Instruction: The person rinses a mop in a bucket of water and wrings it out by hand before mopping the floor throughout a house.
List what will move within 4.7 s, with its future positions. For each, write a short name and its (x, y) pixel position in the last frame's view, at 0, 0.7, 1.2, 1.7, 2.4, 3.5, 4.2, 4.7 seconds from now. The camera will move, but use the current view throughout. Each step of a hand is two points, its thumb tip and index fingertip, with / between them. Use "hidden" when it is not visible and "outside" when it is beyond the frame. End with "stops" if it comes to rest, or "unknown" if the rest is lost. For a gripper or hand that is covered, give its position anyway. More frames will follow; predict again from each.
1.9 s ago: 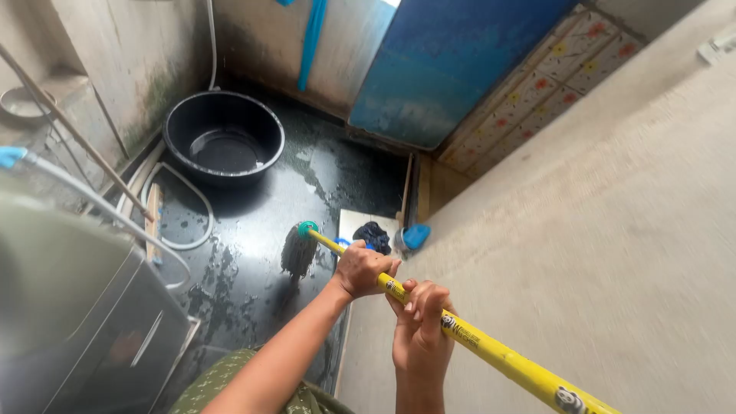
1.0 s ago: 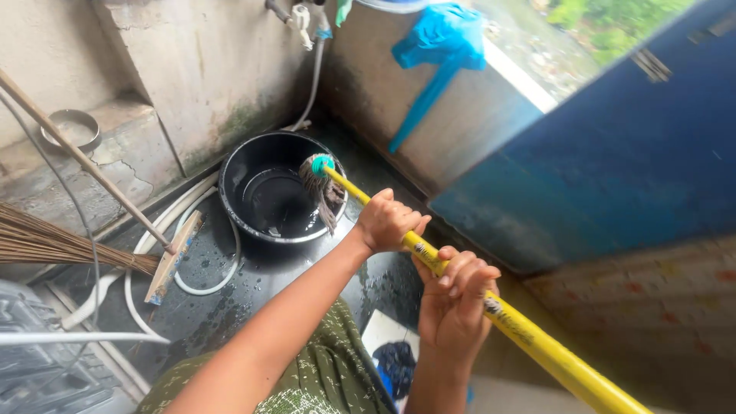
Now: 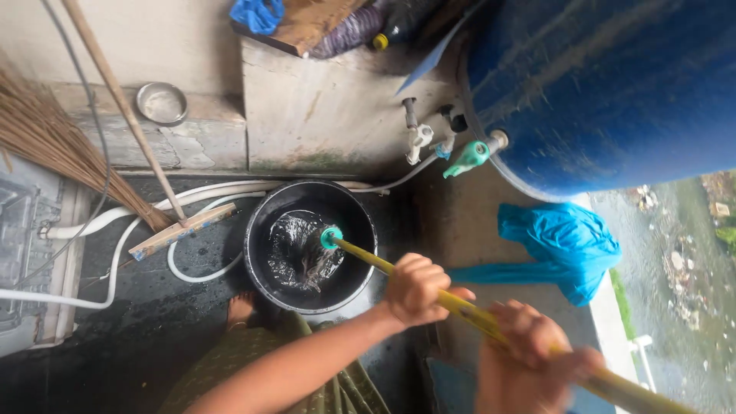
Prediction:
string mop with yellow handle: (332, 238) (287, 281) (316, 232) (287, 281) (278, 271) (278, 291) (308, 276) (321, 285)
left hand: (470, 295)/(430, 298) (352, 311)/(345, 304) (432, 291)/(408, 293) (377, 296)/(358, 296) (333, 292)/(329, 288) (359, 282)/(344, 282) (285, 210)/(289, 239) (231, 249)/(253, 279)
right hand: (604, 366)/(533, 370) (366, 289)/(362, 305) (476, 292)/(454, 315) (386, 264)/(386, 289) (304, 293)/(315, 311) (347, 239)/(357, 266) (297, 280)/(276, 286) (281, 271)/(273, 277)

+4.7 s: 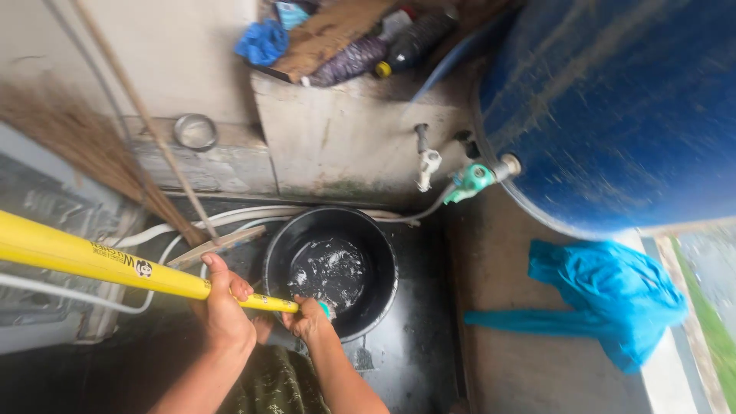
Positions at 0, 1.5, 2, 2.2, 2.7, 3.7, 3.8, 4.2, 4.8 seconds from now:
string mop with yellow handle: (322, 309) (326, 277) (305, 256) (312, 257) (326, 286) (333, 284) (338, 289) (351, 294) (358, 289)
left hand: (207, 256)/(228, 289) (319, 298)/(313, 309) (294, 301)/(285, 319) (290, 303)/(277, 314) (299, 316)/(316, 315) (294, 242)/(307, 242) (302, 258)/(315, 251) (326, 248)/(345, 243) (326, 221)/(345, 225)
right hand: (297, 293)/(288, 299) (278, 330)/(275, 324) (312, 279)/(284, 302) (324, 257)/(295, 266) (324, 284)/(293, 283) (324, 284)/(309, 299) (329, 286)/(313, 301) (345, 294)/(325, 302) (364, 281)/(341, 284)

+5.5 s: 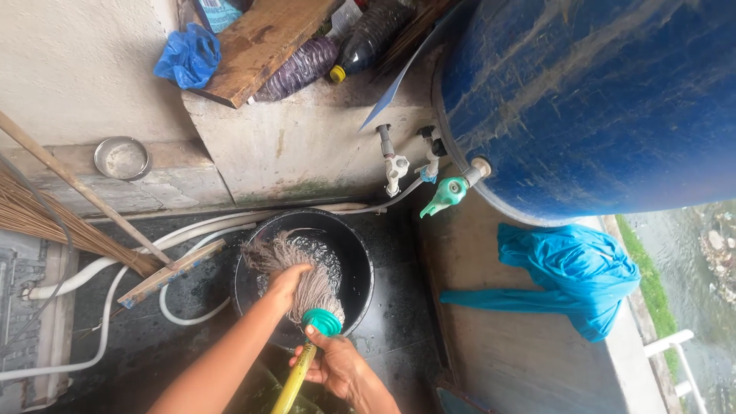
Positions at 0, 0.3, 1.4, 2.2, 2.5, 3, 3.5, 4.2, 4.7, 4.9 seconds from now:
string mop with yellow handle: (322, 323) (337, 328) (331, 326) (322, 324) (318, 328) (312, 341) (326, 342) (325, 336) (310, 330) (309, 328)
left hand: (311, 264)/(312, 266) (280, 282)/(287, 276) (306, 243)/(313, 247) (289, 241)/(282, 241) (236, 257)/(250, 247) (283, 224)/(307, 221) (246, 208)/(282, 203) (305, 252)/(290, 240) (286, 244)/(260, 222) (264, 226)/(241, 218)
right hand: (311, 326)/(308, 336) (328, 329)/(322, 331) (324, 336)/(312, 344) (307, 328)/(304, 336) (306, 331)/(301, 340) unknown

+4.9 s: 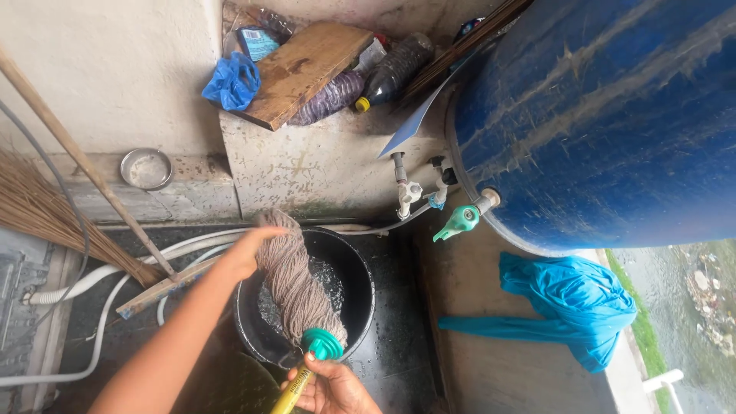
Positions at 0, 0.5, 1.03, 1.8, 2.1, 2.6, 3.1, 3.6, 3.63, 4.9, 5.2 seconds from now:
string mop with yellow handle: (321, 345) (319, 350) (329, 361) (328, 345) (324, 341) (308, 339) (314, 332) (307, 347) (308, 348) (320, 338) (318, 334)
left hand: (281, 243)/(258, 233) (264, 232)/(281, 217) (248, 241)/(291, 222) (315, 240)/(312, 241) (312, 240)/(299, 235) (291, 244)/(282, 242) (228, 265)/(246, 260) (221, 264)/(285, 236) (214, 269)/(282, 236) (324, 246)/(288, 240) (312, 247)/(281, 247)
right hand: (310, 354)/(302, 362) (306, 362)/(295, 368) (317, 376)/(307, 380) (307, 361)/(305, 367) (300, 363)/(298, 369) (282, 359)/(278, 365) (288, 350)/(288, 352) (304, 356)/(285, 350) (306, 357)/(286, 350) (310, 342)/(299, 354) (307, 340)/(296, 354)

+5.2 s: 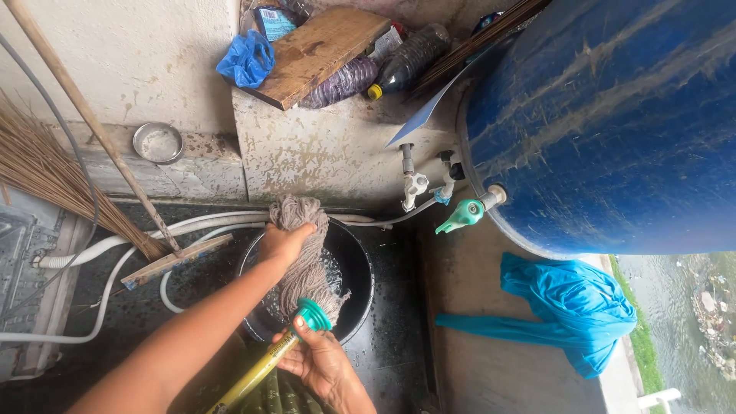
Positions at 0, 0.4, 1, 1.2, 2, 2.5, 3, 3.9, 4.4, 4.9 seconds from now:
string mop with yellow handle: (312, 315) (325, 325) (316, 336) (314, 338) (309, 339) (307, 330) (293, 340) (300, 354) (308, 358) (319, 340)
left hand: (312, 230)/(282, 229) (289, 230)/(285, 218) (278, 208)/(303, 203) (271, 189)/(302, 178) (344, 195)/(331, 189) (324, 215)/(313, 207) (316, 223)/(307, 219) (277, 224)/(321, 221) (335, 221)/(349, 228) (337, 232)/(333, 245)
right hand: (300, 319)/(289, 331) (318, 325)/(308, 331) (309, 336)/(298, 341) (305, 340)/(296, 341) (302, 356)/(290, 343) (293, 344)/(288, 335) (278, 347)/(275, 343) (288, 355)/(286, 343) (292, 368)/(290, 347) (299, 354)/(298, 345)

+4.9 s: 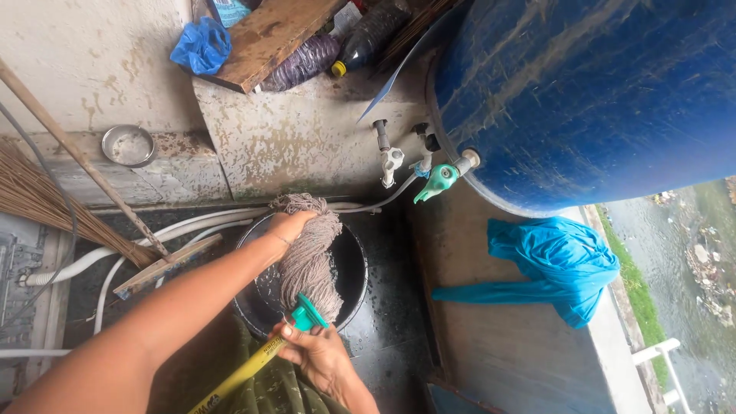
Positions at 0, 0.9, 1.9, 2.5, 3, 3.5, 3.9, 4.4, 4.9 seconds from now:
string mop with yellow handle: (307, 314) (309, 331) (308, 321) (313, 336) (306, 319) (300, 316) (305, 311) (301, 311) (299, 319)
left hand: (316, 210)/(314, 224) (281, 231)/(296, 229) (245, 188)/(278, 170) (322, 182)/(330, 188) (321, 209)/(305, 204) (310, 215)/(298, 214) (264, 224)/(285, 221) (252, 216)/(301, 217) (315, 205)/(326, 211)
right hand: (286, 326)/(285, 319) (290, 334)/(291, 327) (303, 323)/(300, 318) (300, 350)/(304, 307) (293, 321)/(293, 318) (291, 314)/(288, 316) (294, 303)/(293, 305) (289, 310)/(295, 302) (277, 331)/(284, 303)

